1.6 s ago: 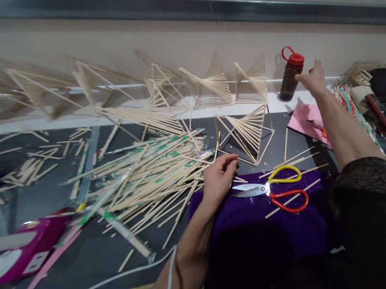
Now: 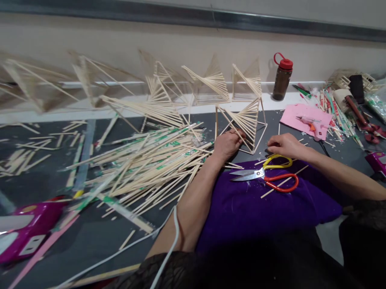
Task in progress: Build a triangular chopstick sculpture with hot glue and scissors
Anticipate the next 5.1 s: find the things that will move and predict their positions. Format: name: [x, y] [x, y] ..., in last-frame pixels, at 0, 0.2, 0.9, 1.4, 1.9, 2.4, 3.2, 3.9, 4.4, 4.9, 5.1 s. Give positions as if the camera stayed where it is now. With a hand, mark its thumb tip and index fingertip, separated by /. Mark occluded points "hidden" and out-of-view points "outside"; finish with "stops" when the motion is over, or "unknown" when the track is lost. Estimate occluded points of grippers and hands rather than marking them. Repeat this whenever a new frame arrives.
pink hot glue gun: [311, 124] [311, 124] [311, 124] [311, 124] [311, 124] [311, 124] [311, 124] [318, 111] [322, 86] [280, 100] [270, 117]
single wooden chopstick: hidden hidden [275, 154] [265, 159] [257, 159] [263, 166] [264, 170] [262, 169] [258, 166] [245, 156] [239, 153]
left hand: [243, 139]/[244, 138] [243, 139]/[244, 139] [237, 143]/[241, 144] [267, 162]/[267, 157] [264, 157]/[262, 156] [271, 164]/[269, 164] [271, 167]/[269, 168] [269, 166]/[268, 166] [263, 161]/[264, 161] [249, 154]/[250, 147] [241, 150]/[244, 145]
right hand: [269, 149]/[267, 149] [261, 147]/[261, 148] [287, 161]/[292, 166] [293, 178]/[295, 187] [267, 192]/[273, 193] [325, 131]/[321, 134] [317, 129]/[318, 132] [319, 116]/[318, 125] [323, 96]/[314, 96] [281, 114]/[273, 115] [271, 126]/[267, 132]

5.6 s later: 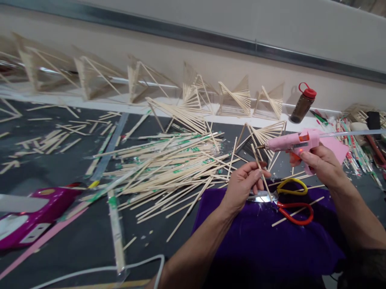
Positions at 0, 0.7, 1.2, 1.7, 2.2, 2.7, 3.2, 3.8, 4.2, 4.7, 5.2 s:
pink hot glue gun: [296, 142] [296, 142] [296, 143] [298, 142] [299, 141] [298, 140] [298, 141] [301, 149] [291, 152] [287, 156] [286, 156]
single wooden chopstick: [261, 173] [263, 173] [263, 174] [264, 173] [263, 175] [264, 175] [263, 174] [230, 155] stops
left hand: [264, 170]/[265, 166] [267, 172]/[267, 168] [267, 172]/[267, 168] [267, 171]/[267, 168] [267, 171]/[266, 167] [267, 172]/[267, 168] [267, 172]/[266, 168] [222, 146]/[219, 145] stops
right hand: [298, 152]/[293, 159] [296, 152]/[293, 162] [296, 153]/[300, 166] [296, 152]/[299, 164] [296, 153]/[297, 163] [297, 152]/[296, 162] [297, 153]/[296, 164] [302, 158]/[297, 166] [293, 164]/[298, 173] [289, 167]/[286, 169] [289, 167]/[288, 170]

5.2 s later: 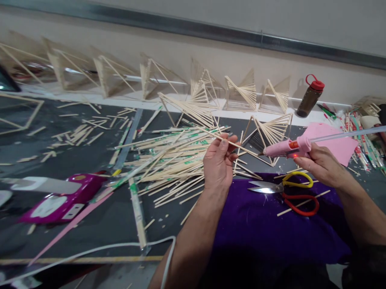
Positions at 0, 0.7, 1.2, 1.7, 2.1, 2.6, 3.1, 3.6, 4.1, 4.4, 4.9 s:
pink hot glue gun: [292, 147] [302, 140] [344, 130] [334, 139] stops
single wooden chopstick: [236, 145] [236, 145] [244, 148] [245, 147] [254, 154] [260, 156] [278, 134] [261, 141] stops
left hand: [229, 138]/[226, 137] [228, 137]/[226, 136] [245, 142]/[240, 141] [248, 143]/[242, 143] [258, 150]/[252, 148] [264, 157]/[262, 158] [249, 133]/[242, 126] [254, 129]/[248, 118] [253, 127]/[250, 120] stops
right hand: [294, 158]/[293, 161] [302, 151]/[303, 155] [342, 129]/[342, 133] [336, 139]/[335, 142] [300, 145]/[297, 148] [260, 150]/[259, 153] [279, 129]/[276, 134] [269, 128]/[265, 131] [265, 129]/[262, 133] stops

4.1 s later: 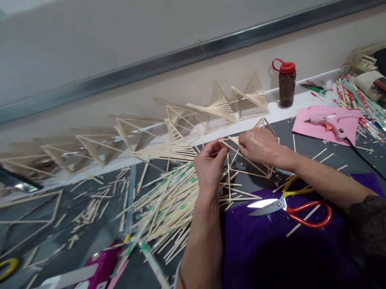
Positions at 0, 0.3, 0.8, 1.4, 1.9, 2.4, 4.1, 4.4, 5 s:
left hand: [229, 147]/[225, 140] [229, 145]/[225, 139] [228, 145]/[226, 140] [228, 144]/[226, 139] [228, 143]/[226, 139] [229, 144]/[227, 139] [266, 168]/[260, 167] stops

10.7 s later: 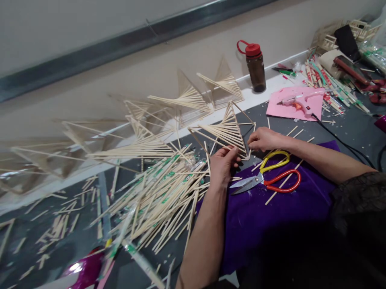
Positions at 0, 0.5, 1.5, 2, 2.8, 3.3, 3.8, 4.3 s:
single wooden chopstick: [217, 142] [218, 143] [223, 135] stops
triangular chopstick sculpture: [226, 132] [226, 133] [237, 131] [234, 130] stops
left hand: [239, 148]/[236, 150] [227, 145]/[224, 149] [222, 124]/[221, 125] [224, 116]/[224, 121] stops
right hand: [253, 145]/[250, 150] [248, 122]/[241, 114] [261, 134]/[259, 138] unknown

